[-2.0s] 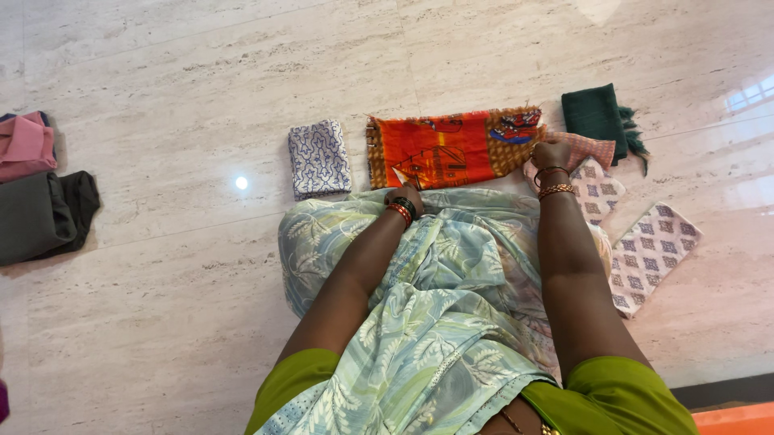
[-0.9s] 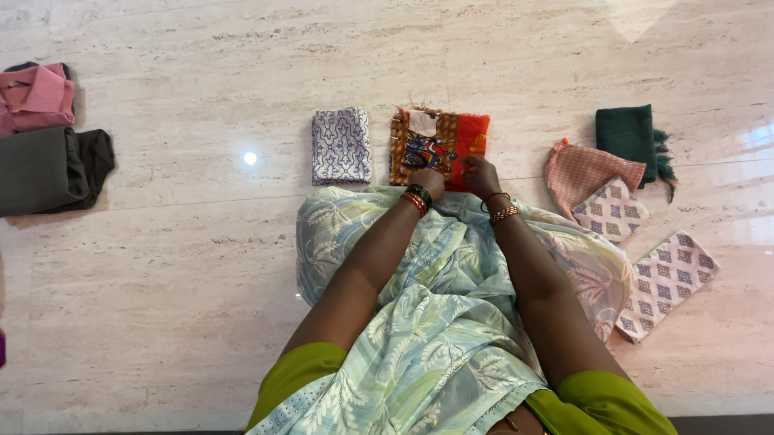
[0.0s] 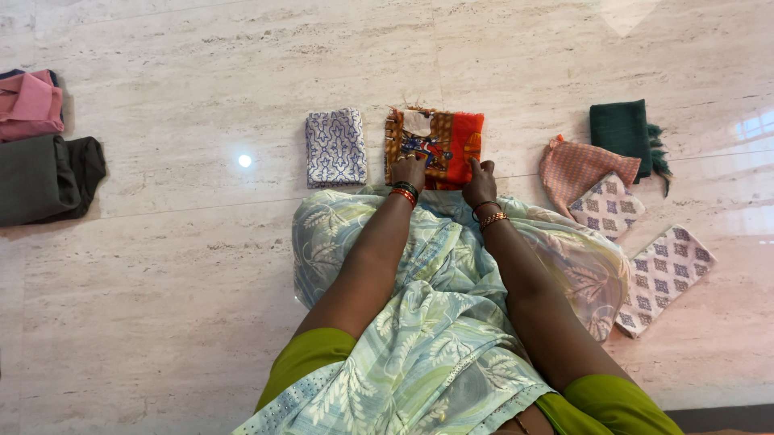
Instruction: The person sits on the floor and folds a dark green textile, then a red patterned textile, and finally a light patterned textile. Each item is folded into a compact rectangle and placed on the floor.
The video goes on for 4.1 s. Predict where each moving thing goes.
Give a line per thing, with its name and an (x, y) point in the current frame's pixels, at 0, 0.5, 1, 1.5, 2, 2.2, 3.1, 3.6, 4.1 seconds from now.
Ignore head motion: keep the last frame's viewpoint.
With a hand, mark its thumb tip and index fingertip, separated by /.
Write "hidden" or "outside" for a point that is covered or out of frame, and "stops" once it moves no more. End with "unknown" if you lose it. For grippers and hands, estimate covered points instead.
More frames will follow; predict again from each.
red-orange patterned textile: (435, 147) (437, 146) (430, 148) (460, 141) (462, 140) (463, 139) (435, 148) stops
left hand: (420, 167)/(422, 161) (425, 145)/(424, 139) (421, 180)/(419, 178) (427, 194)/(439, 171) (438, 183)/(447, 163) (450, 188)/(467, 162) (428, 132)/(416, 116) (423, 174)/(428, 147) (431, 175)/(425, 149)
right hand: (470, 186)/(470, 158) (469, 175)/(471, 150) (473, 177)/(470, 152) (495, 170)/(498, 157) (496, 168)/(499, 161) (492, 168)/(504, 157) (441, 178)/(435, 154) (421, 204)/(418, 182) (443, 187)/(441, 180)

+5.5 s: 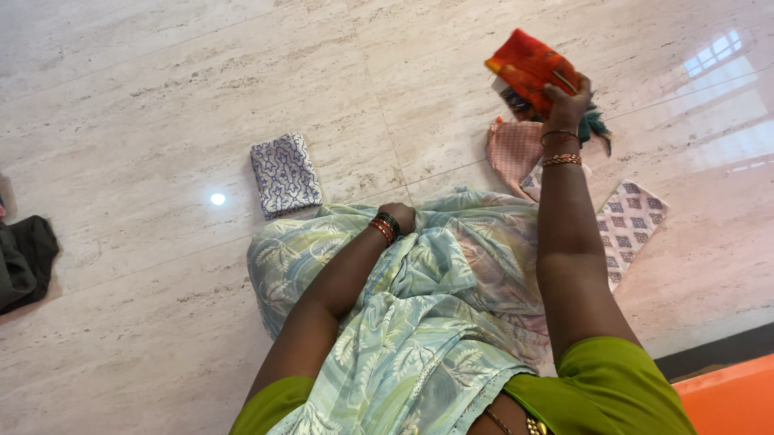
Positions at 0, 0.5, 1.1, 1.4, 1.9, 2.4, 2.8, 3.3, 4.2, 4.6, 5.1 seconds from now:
red-orange patterned textile: (532, 73) (562, 98) stops
light diamond-patterned cloth: (536, 182) (536, 182) (540, 163) (437, 135) (371, 117) (427, 135) (416, 135) (413, 136) (393, 147) (400, 161) (401, 164)
left hand: (412, 222)/(411, 217) (413, 222)/(417, 216) (413, 220)/(423, 212) (409, 155)/(427, 158) (395, 136)/(399, 125) (432, 179)/(425, 131) (427, 163)/(421, 131) (407, 146)/(409, 131) (367, 129)/(387, 129) (385, 139)/(409, 164) (410, 157)/(413, 164)
right hand: (544, 83)/(567, 65) (557, 145)/(595, 136) (540, 152)/(539, 140) (456, 150)/(454, 143) (423, 167)/(422, 149) (435, 148)/(432, 139) (440, 150)/(424, 151) (451, 141)/(425, 139) (431, 146)/(438, 122) (429, 149)/(434, 134) (428, 160)/(428, 157)

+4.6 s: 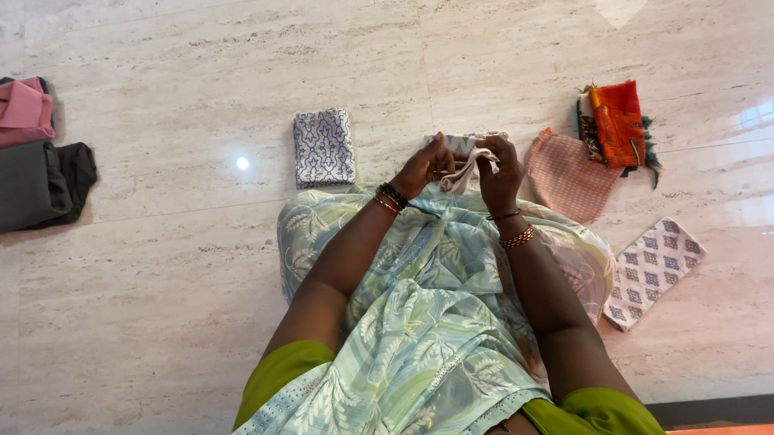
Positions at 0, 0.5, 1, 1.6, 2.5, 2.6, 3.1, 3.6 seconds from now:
light diamond-patterned cloth: (463, 161) (462, 163) (465, 164) (462, 138) (451, 159) (457, 156) (465, 170) (458, 147)
left hand: (436, 136)/(454, 165) (455, 158)/(456, 166) (456, 166)/(454, 161) (391, 105)/(391, 110) (438, 131)/(428, 119) (452, 156)/(444, 119) (457, 174)/(443, 164) (392, 131)/(393, 118)
right hand: (479, 154)/(487, 140) (474, 165)/(477, 162) (469, 167)/(470, 162) (538, 136)/(549, 142) (462, 168)/(462, 164) (464, 169)/(462, 165) (479, 162)/(474, 157) (543, 145)/(546, 139)

